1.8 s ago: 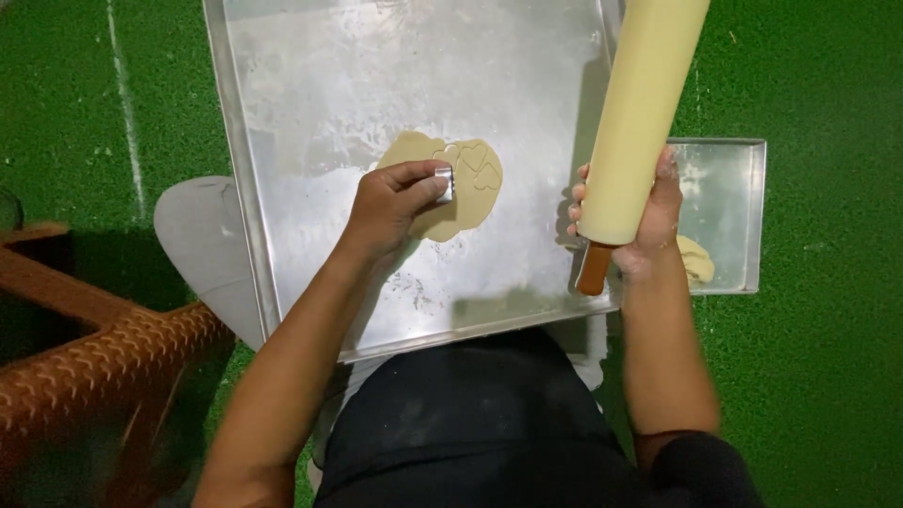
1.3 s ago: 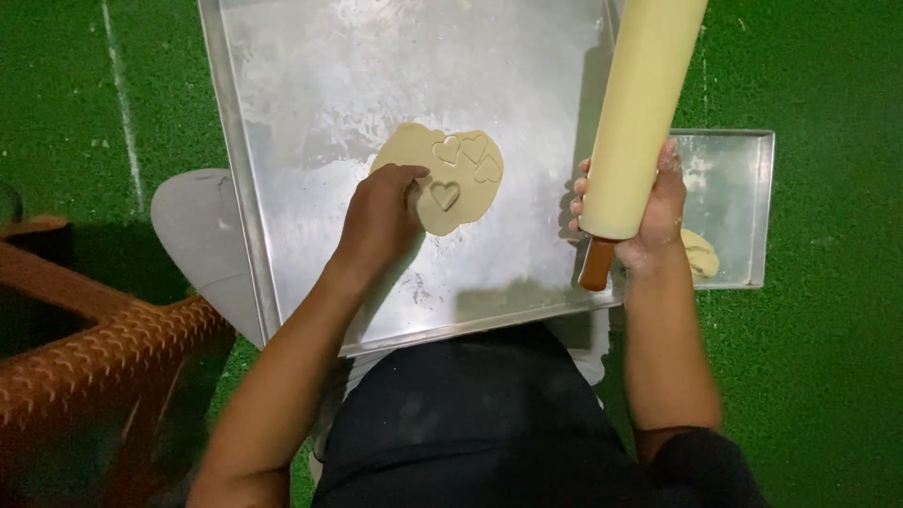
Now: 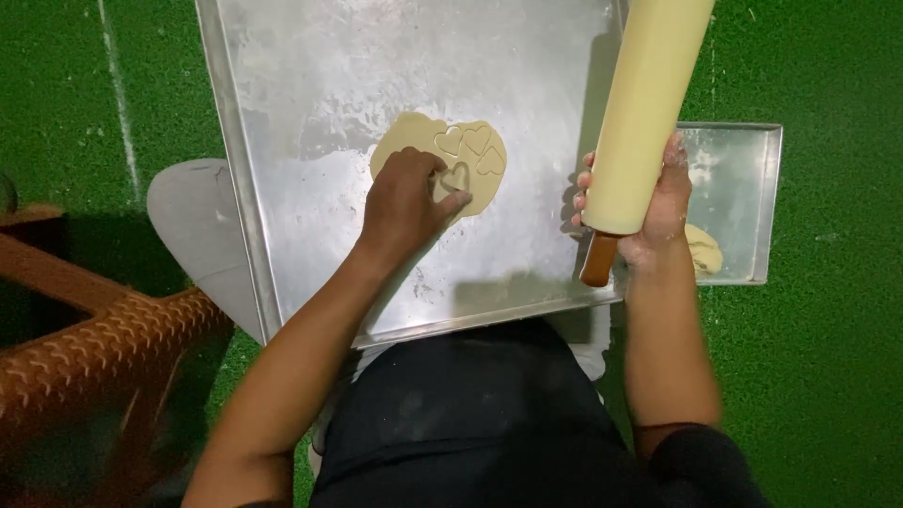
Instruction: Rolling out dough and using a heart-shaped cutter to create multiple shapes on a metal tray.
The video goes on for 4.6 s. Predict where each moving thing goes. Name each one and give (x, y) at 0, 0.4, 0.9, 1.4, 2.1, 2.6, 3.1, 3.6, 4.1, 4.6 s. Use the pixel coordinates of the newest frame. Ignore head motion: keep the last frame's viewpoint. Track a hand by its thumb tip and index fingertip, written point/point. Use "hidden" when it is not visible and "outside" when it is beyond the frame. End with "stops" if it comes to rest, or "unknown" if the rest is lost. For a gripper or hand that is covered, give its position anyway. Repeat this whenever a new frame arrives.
pale yellow rolling pin with wooden handles: (645, 103) (642, 105) (646, 88) (641, 95) (639, 98) (631, 100) (456, 160) (452, 153) stops
left hand: (455, 191)/(438, 170) (447, 202)/(451, 172) (456, 187)/(440, 160) (466, 178)/(449, 155) (468, 187)/(446, 149) (443, 173)/(419, 128) (349, 72)/(342, 71) (335, 102)/(330, 160) (341, 117)/(331, 164) (337, 122)/(333, 173)
right hand: (683, 138)/(605, 150) (686, 136)/(600, 157) (681, 135)/(594, 160) (677, 136)/(590, 159) (674, 136)/(592, 160) (668, 139)/(586, 164) (511, 200)/(543, 139) (510, 179)/(519, 133) stops

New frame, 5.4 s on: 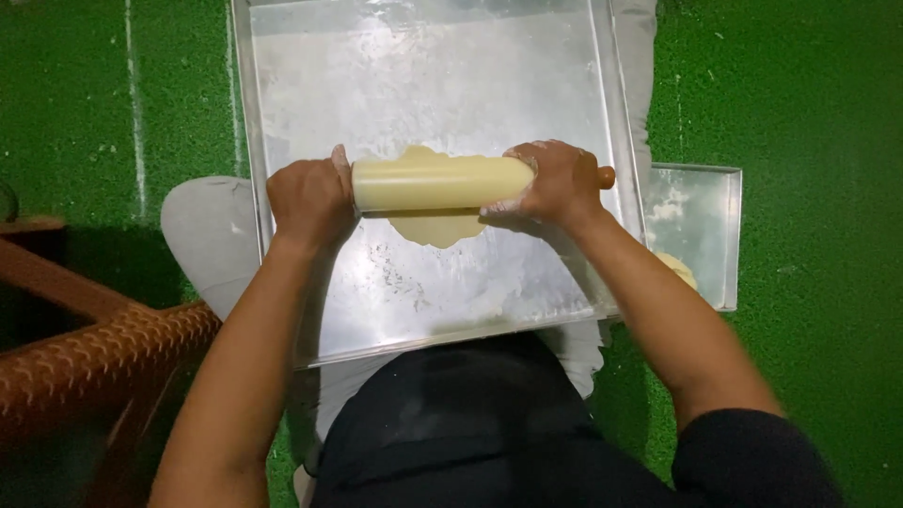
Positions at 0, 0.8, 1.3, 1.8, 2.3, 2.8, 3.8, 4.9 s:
pale yellow rolling pin with wooden handles: (446, 183) (444, 184) (444, 188) (476, 134) (673, 116) (651, 122) (634, 126) (632, 131)
heart-shaped metal cookie cutter: (462, 199) (462, 199) (462, 199) (462, 199) (464, 199) (470, 209) (484, 216) (487, 215)
left hand: (339, 151)/(335, 200) (337, 152)/(336, 201) (334, 157)/(331, 206) (321, 136)/(286, 95) (472, 214)/(455, 189) (476, 224)/(463, 199) (474, 234)/(480, 185) (478, 224)/(483, 199)
right hand: (490, 206)/(504, 158) (482, 202)/(505, 159) (481, 205)/(506, 160) (522, 169)/(540, 132) (684, 167)/(630, 155) (669, 175)/(616, 167) (656, 176)/(599, 175) (651, 176)/(597, 175)

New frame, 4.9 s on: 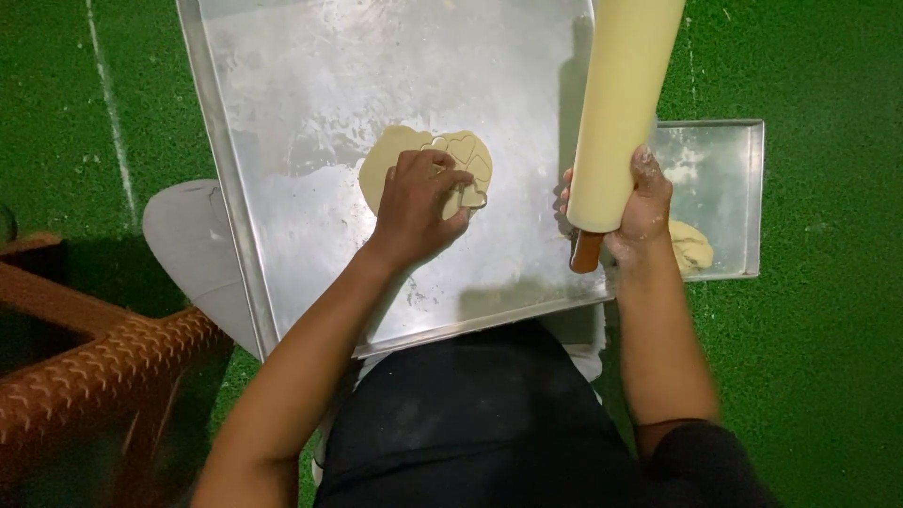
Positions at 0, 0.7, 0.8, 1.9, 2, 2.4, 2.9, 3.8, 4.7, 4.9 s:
left hand: (464, 208)/(468, 181) (467, 214)/(459, 187) (468, 222)/(459, 185) (460, 208)/(473, 203) (461, 212)/(468, 197) (461, 218)/(447, 177) (456, 211)/(448, 188) (470, 216)/(455, 188) (464, 218)/(439, 178) (470, 218)/(451, 177)

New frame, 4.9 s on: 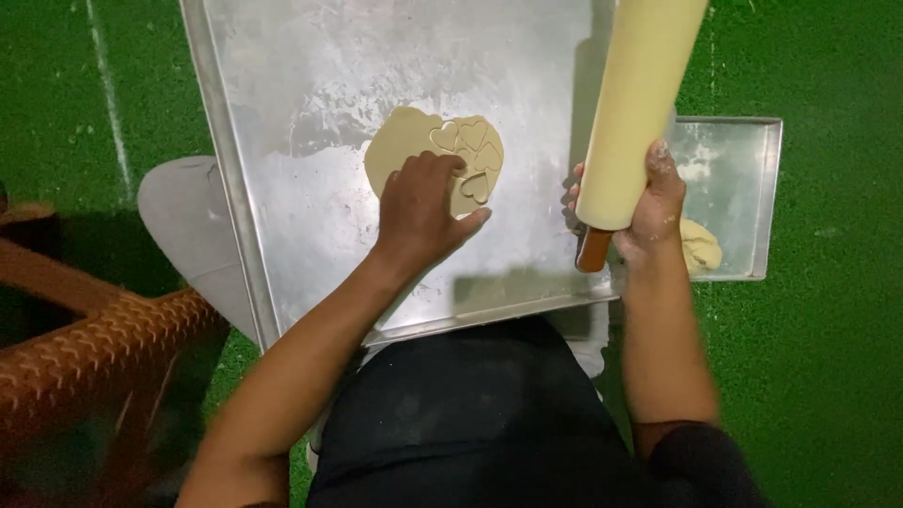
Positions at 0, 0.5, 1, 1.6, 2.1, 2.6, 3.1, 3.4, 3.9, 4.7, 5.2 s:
pale yellow rolling pin with wooden handles: (638, 96) (636, 96) (631, 95) (476, 156) (456, 175) (454, 172) (454, 172) (451, 167) (449, 149) (658, 63) (658, 70)
heart-shaped metal cookie cutter: (474, 186) (474, 188) (471, 191) (471, 191) (471, 191) (471, 191) (471, 191) (471, 191) (471, 191) (478, 186) (390, 91)
left hand: (477, 209)/(458, 166) (477, 204)/(471, 176) (463, 176)/(454, 156) (393, 78)/(377, 79) (374, 130)/(359, 146) (364, 137)/(353, 153) (356, 139)/(348, 164) (353, 127)/(346, 159) (347, 112)/(344, 140) (468, 194)/(475, 191) (376, 108)/(383, 103)
right hand: (658, 144)/(598, 145) (659, 147)/(599, 143) (653, 143)/(601, 143) (534, 200)/(561, 151) (509, 202)/(533, 160) (503, 195)/(523, 151) (508, 198)/(523, 152) (500, 190)/(522, 149) (506, 170)/(520, 130) (663, 127)/(630, 140) (672, 133)/(624, 129)

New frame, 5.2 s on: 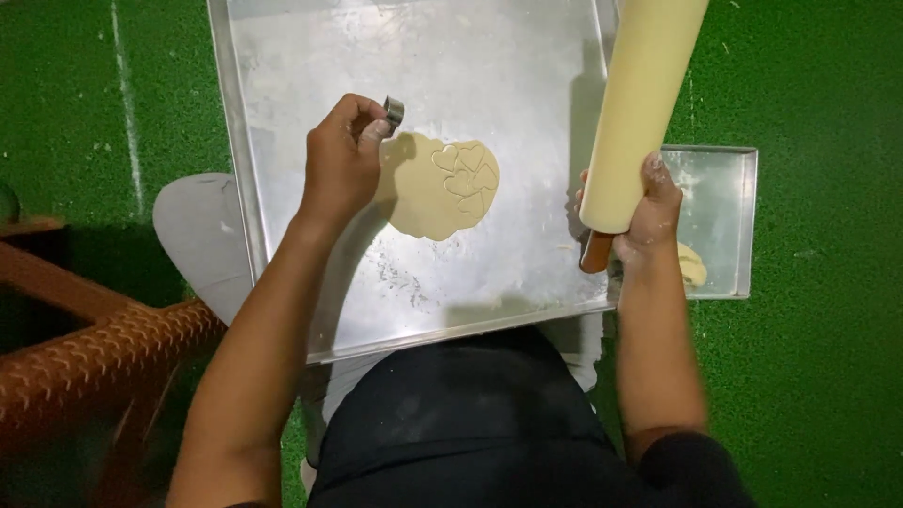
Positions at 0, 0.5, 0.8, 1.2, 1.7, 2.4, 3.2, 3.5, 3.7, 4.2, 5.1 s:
pale yellow rolling pin with wooden handles: (639, 96) (633, 99) (631, 98) (628, 101) stops
heart-shaped metal cookie cutter: (392, 111) (412, 158) (418, 164) (419, 163) (417, 150) (418, 147) (436, 227) (433, 220) (420, 165) (416, 141) (410, 147)
left hand: (379, 127)/(385, 123) (400, 157)/(407, 156) (404, 180)/(407, 158) (401, 157)/(402, 134) (417, 165)/(418, 131) (416, 153)/(422, 146) (431, 233)/(426, 201) (432, 232)/(430, 203) (411, 178)/(421, 142) (417, 157)/(418, 117) (387, 121)/(391, 109)
right hand: (654, 153)/(610, 150) (646, 157)/(607, 156) (635, 162)/(601, 157) (641, 161)/(605, 158) (641, 160)/(598, 157) (633, 159)/(594, 156) (634, 158)/(594, 156) (635, 157)/(592, 157) (640, 156)/(596, 156) (633, 156)/(590, 158) (643, 156)/(594, 162)

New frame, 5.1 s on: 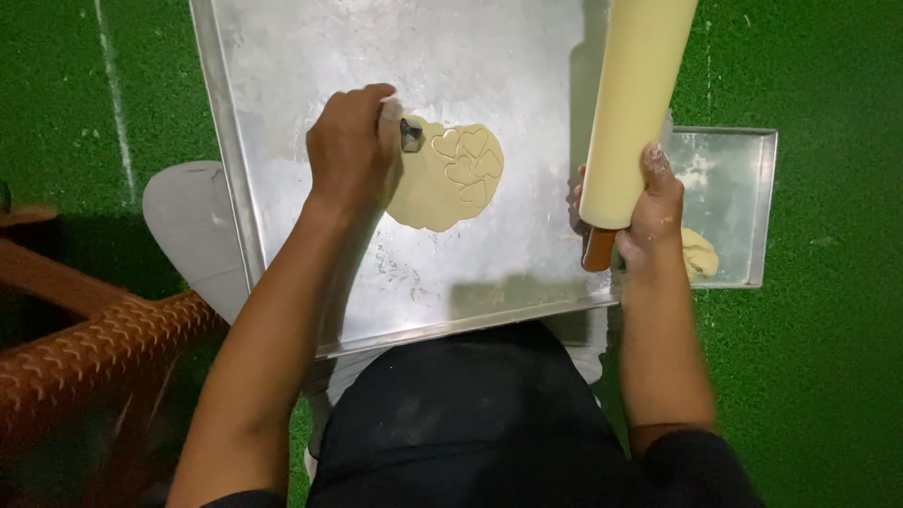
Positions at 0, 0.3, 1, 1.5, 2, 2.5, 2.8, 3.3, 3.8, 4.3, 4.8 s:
pale yellow rolling pin with wooden handles: (634, 90) (633, 93) (632, 91) (633, 92) (633, 93) (634, 92) (632, 91) (611, 86) (425, 115) (414, 108) (406, 105)
heart-shaped metal cookie cutter: (411, 135) (406, 135) (421, 125) (429, 131) (426, 133) (422, 133) (425, 132) (416, 145) stops
left hand: (387, 109)/(390, 96) (407, 139)/(414, 132) (416, 136)/(417, 134) (424, 146)/(421, 144) (422, 144)/(418, 117) (422, 145)/(420, 124) (425, 146)/(421, 133) (382, 80)/(375, 50) (322, 48)/(317, 45) (323, 64)/(317, 69) (312, 78)/(311, 78)
right hand: (652, 144)/(601, 151) (650, 148)/(601, 152) (640, 148)/(597, 148) (653, 146)/(603, 148) (644, 150)/(599, 147) (645, 145)/(599, 143) (648, 147)/(607, 149) (627, 145)/(604, 155) (467, 164)/(503, 114) (463, 150)/(494, 105) (459, 144)/(487, 103)

